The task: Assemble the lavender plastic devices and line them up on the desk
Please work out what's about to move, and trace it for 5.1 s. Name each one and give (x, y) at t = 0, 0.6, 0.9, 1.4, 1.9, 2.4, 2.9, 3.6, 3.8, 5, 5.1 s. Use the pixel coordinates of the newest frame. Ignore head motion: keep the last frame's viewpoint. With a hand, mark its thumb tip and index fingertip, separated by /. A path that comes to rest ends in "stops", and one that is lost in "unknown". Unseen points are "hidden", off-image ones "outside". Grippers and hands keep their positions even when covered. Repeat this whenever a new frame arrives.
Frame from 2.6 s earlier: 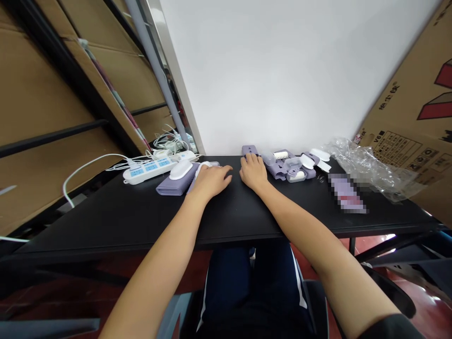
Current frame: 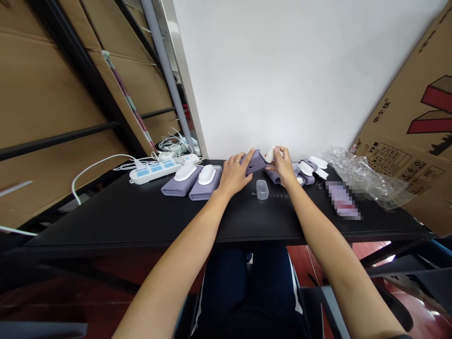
white oval top insert: (269, 155) (267, 153) (265, 153) (267, 156) (266, 156) (264, 155) (260, 150) (252, 150) (253, 151) (264, 157) (264, 157)
clear plastic cap: (262, 189) (262, 189) (262, 189) (262, 189) (262, 189) (262, 189) (262, 189) (262, 189) (262, 189) (266, 155) (265, 155)
left hand: (249, 173)/(252, 150) (250, 174)/(253, 151) (250, 175)/(254, 152) (252, 175)/(256, 153) (252, 176)/(256, 154) (252, 175)/(256, 154) (251, 171)/(246, 146) (247, 172)/(239, 148) (246, 172)/(240, 148) (256, 178)/(252, 150) (256, 179)/(253, 151)
right hand: (274, 147)/(274, 149) (266, 151)/(264, 149) (263, 154)/(261, 150) (264, 156)/(260, 152) (262, 156)/(259, 154) (262, 157)/(257, 152) (271, 150)/(266, 148) (291, 145)/(282, 157) (284, 145)/(277, 159) (272, 151)/(272, 148) (269, 154)/(268, 150)

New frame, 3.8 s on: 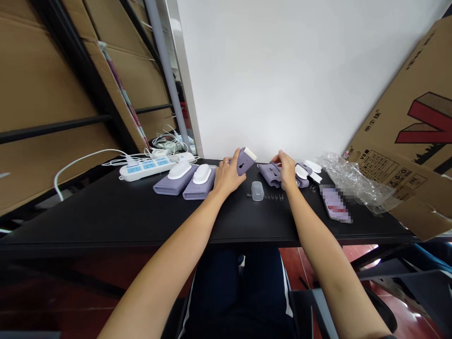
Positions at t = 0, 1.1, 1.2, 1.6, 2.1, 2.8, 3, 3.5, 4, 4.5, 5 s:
lavender plastic housing: (244, 161) (253, 167) (253, 168) (254, 168) (244, 170) (233, 173) (234, 174) (236, 175) (235, 170) (236, 171) (234, 164)
white oval top insert: (250, 153) (261, 159) (261, 159) (260, 157) hidden hidden hidden hidden hidden hidden hidden
clear plastic cap: (258, 191) (263, 157) (262, 157) (261, 156) hidden hidden hidden hidden hidden hidden hidden
white oval clip piece: (302, 171) (302, 171) (302, 171) (302, 171) (302, 171) (302, 171) (302, 171) (302, 171) (302, 171) (301, 169) (303, 162)
metal coil spring: (268, 197) (268, 197) (268, 197) (268, 197) (268, 197) (268, 197) (268, 197) (257, 203) (209, 231) stops
left hand: (242, 174)/(237, 149) (252, 180)/(250, 152) stops
right hand: (281, 149)/(274, 162) (269, 154)/(269, 151) (266, 156)/(265, 152) (263, 157)/(260, 154) (266, 168)/(265, 165) (268, 174)/(269, 170) (269, 173)/(269, 174) (282, 163)/(282, 163) (306, 165)/(307, 163) (297, 173)/(304, 167) (311, 157)/(314, 153)

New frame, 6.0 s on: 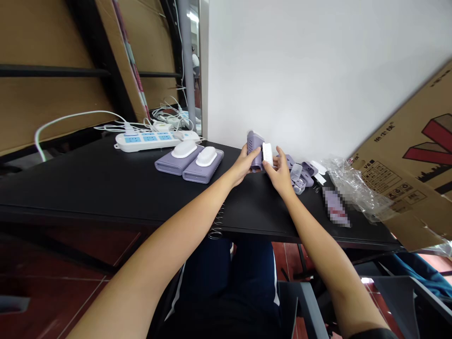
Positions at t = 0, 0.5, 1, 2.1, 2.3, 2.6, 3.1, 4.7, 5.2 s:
lavender plastic housing: (255, 150) (257, 150) (259, 155) (250, 152) (240, 160) (238, 164) (245, 166) (257, 170) (257, 170)
white oval clip piece: (268, 155) (267, 156) (264, 159) (255, 149) (248, 155) (246, 159) (247, 161) (249, 161) hidden
metal coil spring: (218, 219) (218, 219) (218, 219) (218, 219) (218, 219) (218, 219) (218, 219) (220, 198) (275, 154)
small lavender base plate: (269, 159) (269, 159) (269, 159) (269, 159) (269, 159) (266, 159) (260, 159) (217, 127) (258, 146)
left hand: (261, 147)/(257, 142) (261, 146)/(259, 142) (261, 144)/(262, 151) (250, 141)/(253, 149) (245, 146)/(244, 157) (244, 154)/(241, 163) (241, 149)/(243, 153) (214, 131)/(214, 124) (257, 155)/(261, 145)
right hand: (264, 162)/(275, 147) (262, 164)/(270, 151) (258, 172)/(267, 148) (288, 152)/(285, 146) (278, 150)/(275, 148) (267, 160)/(264, 157) (264, 162)/(262, 160) (223, 210)/(228, 207) (270, 157)/(271, 149)

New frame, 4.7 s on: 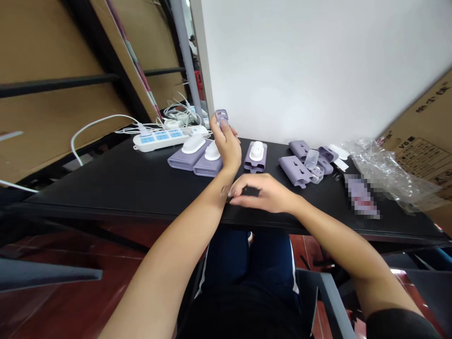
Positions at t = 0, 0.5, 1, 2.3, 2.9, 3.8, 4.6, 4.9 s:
metal coil spring: (227, 193) (286, 141) (285, 142) (282, 143) (283, 143) (282, 145) (278, 146) (277, 145)
small lavender base plate: (222, 118) (267, 134) (270, 137) (274, 140) stops
left hand: (219, 122)/(219, 114) (267, 143)/(271, 132) (269, 148)/(271, 128) (274, 147)/(277, 139) (273, 147)/(276, 140) (272, 148)/(276, 139) stops
right hand: (232, 205)/(237, 201) (282, 145)/(282, 136) (279, 145)/(279, 138) (278, 141)/(281, 145) (278, 142)/(281, 145) (276, 146)/(280, 139) (274, 148)/(272, 141) (273, 148)/(273, 138)

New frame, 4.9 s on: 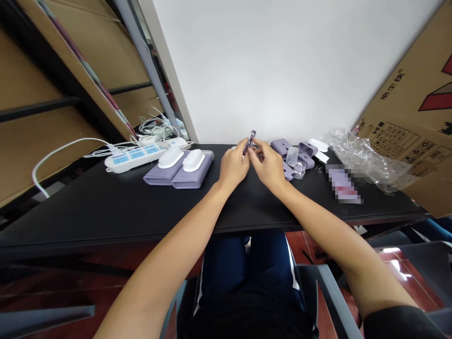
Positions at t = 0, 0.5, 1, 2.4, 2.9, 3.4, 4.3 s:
left hand: (248, 151)/(252, 138) (248, 152)/(252, 140) (247, 152)/(250, 139) (251, 153)/(257, 140) (253, 142)/(254, 143) (252, 143)/(252, 142) (246, 145)/(248, 139)

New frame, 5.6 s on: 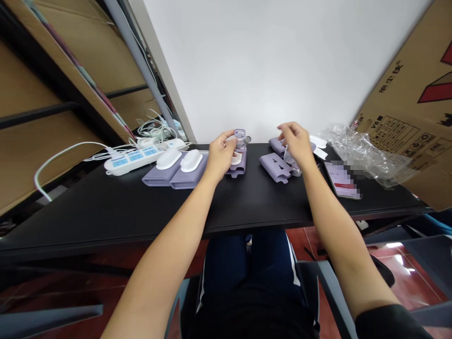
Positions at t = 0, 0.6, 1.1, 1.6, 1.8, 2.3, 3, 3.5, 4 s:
metal coil spring: (244, 140) (231, 128) (213, 130) (220, 127) (221, 125) (229, 126) (235, 132) (235, 136) (237, 137)
small lavender base plate: (239, 139) (226, 139) (223, 139) (223, 140) (223, 141) (223, 140) (217, 139) stops
clear plastic cap: (290, 154) (290, 154) (290, 154) (290, 154) (290, 154) (290, 154) (282, 150) (276, 153) (276, 153)
left hand: (240, 136)/(239, 132) (224, 137)/(224, 133) (220, 138)/(221, 134) (220, 138)/(221, 133) (221, 136)/(223, 133) (222, 137)/(223, 135) (215, 136)/(219, 136) (212, 134)/(218, 137) (215, 134)/(221, 138)
right hand: (280, 127)/(277, 133) (313, 129)/(311, 132) (348, 132)/(340, 128) unknown

